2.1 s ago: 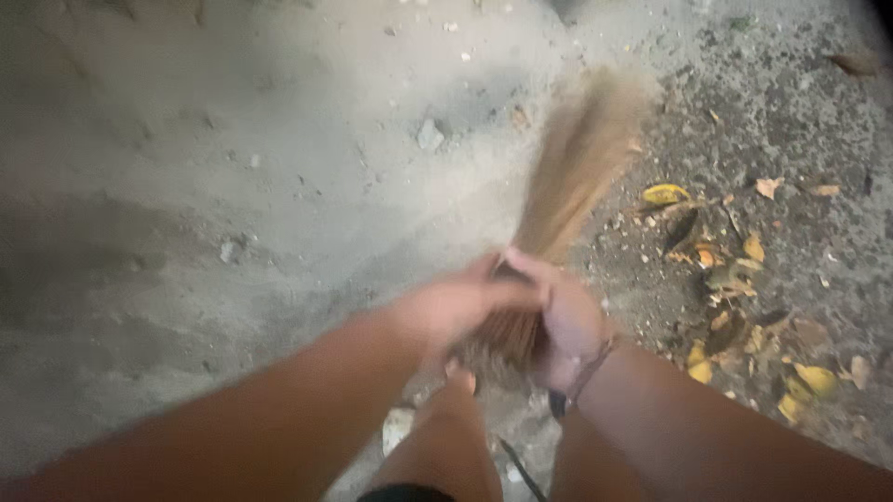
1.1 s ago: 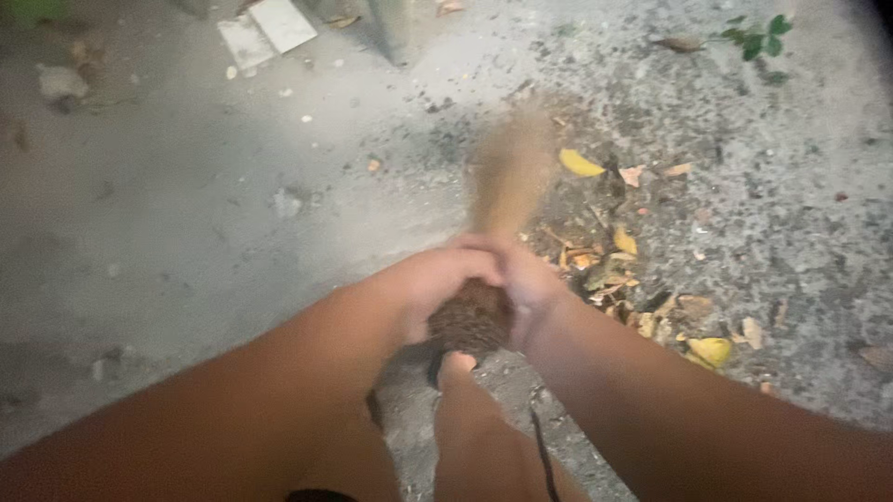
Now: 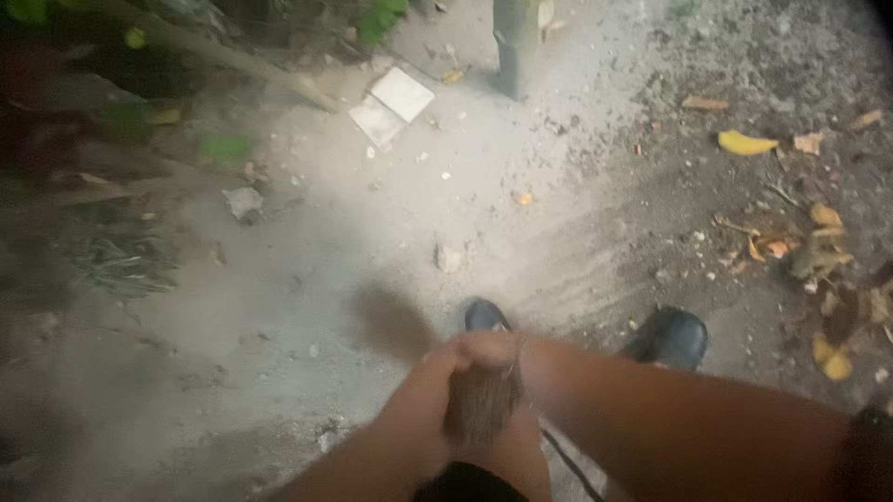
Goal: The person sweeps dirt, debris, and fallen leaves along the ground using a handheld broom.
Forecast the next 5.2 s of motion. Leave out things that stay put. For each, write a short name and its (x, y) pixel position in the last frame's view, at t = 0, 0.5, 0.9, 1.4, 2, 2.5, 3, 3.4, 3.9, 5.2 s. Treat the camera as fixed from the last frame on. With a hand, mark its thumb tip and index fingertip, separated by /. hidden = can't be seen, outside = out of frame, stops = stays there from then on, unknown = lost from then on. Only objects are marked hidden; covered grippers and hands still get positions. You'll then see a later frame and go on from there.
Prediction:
straw hand broom: (444, 363) (537, 252) (649, 214) (749, 123) (513, 81) (651, 122) (718, 162) (777, 123) outside outside
pile of fallen leaves: (826, 272) (826, 272) (826, 272) (826, 272) (826, 272) (826, 272) (826, 272) (826, 272) (878, 283) (889, 242)
left hand: (461, 353)/(478, 356) (560, 301)/(566, 284) (681, 232)/(679, 245) (755, 173)/(745, 176) (531, 88)/(531, 107) (631, 155)/(624, 174) (744, 194)/(708, 203) (821, 161)/(778, 162) outside outside
right hand: (451, 328)/(440, 359) (530, 272)/(505, 288) (637, 232)/(606, 236) (742, 149)/(710, 151) (528, 151)/(508, 159) (632, 126)/(592, 135) (713, 183)/(680, 185) (761, 158)/(743, 162) (879, 30)/(842, 29) outside

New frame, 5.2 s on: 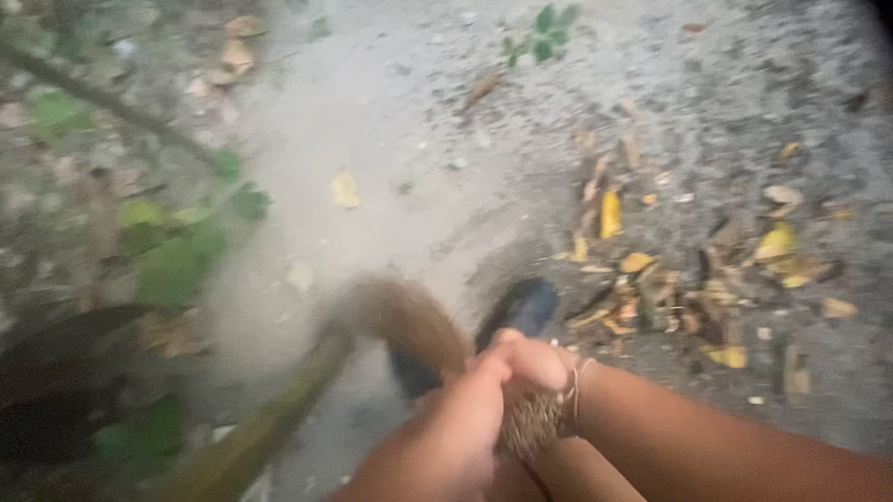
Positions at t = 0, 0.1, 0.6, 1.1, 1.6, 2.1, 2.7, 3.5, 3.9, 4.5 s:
straw hand broom: (449, 356) (494, 310) (617, 156) (612, 116) (309, 188) (453, 94) (455, 140) (758, 258) (633, 195) (679, 203)
pile of fallen leaves: (670, 279) (670, 279) (670, 279) (670, 279) (670, 279) (670, 279) (670, 279) (670, 279) (705, 273) (732, 246)
left hand: (495, 356)/(492, 346) (542, 327)/(544, 327) (621, 237)/(592, 203) (617, 149)/(614, 147) (347, 217)/(359, 223) (455, 132)/(467, 144) (503, 145)/(503, 173) (671, 171)/(646, 187) (608, 57)/(590, 73) (652, 30)/(627, 55)
right hand: (472, 364)/(464, 383) (521, 333)/(505, 341) (596, 211)/(587, 198) (606, 134)/(579, 139) (319, 215)/(310, 234) (438, 112)/(416, 125) (483, 159)/(461, 175) (727, 266)/(671, 272) (659, 162)/(618, 171) (641, 175)/(627, 212)

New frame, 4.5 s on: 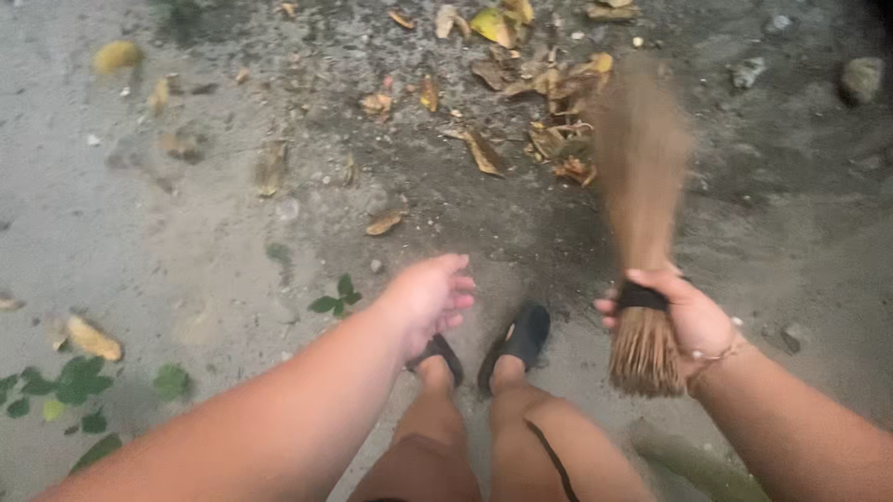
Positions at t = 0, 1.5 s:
straw hand broom: (645, 230) (669, 86)
pile of fallen leaves: (537, 91) (543, 28)
left hand: (463, 262)/(469, 271) (647, 109)/(653, 145)
right hand: (639, 278)/(637, 266) (768, 126)/(707, 109)

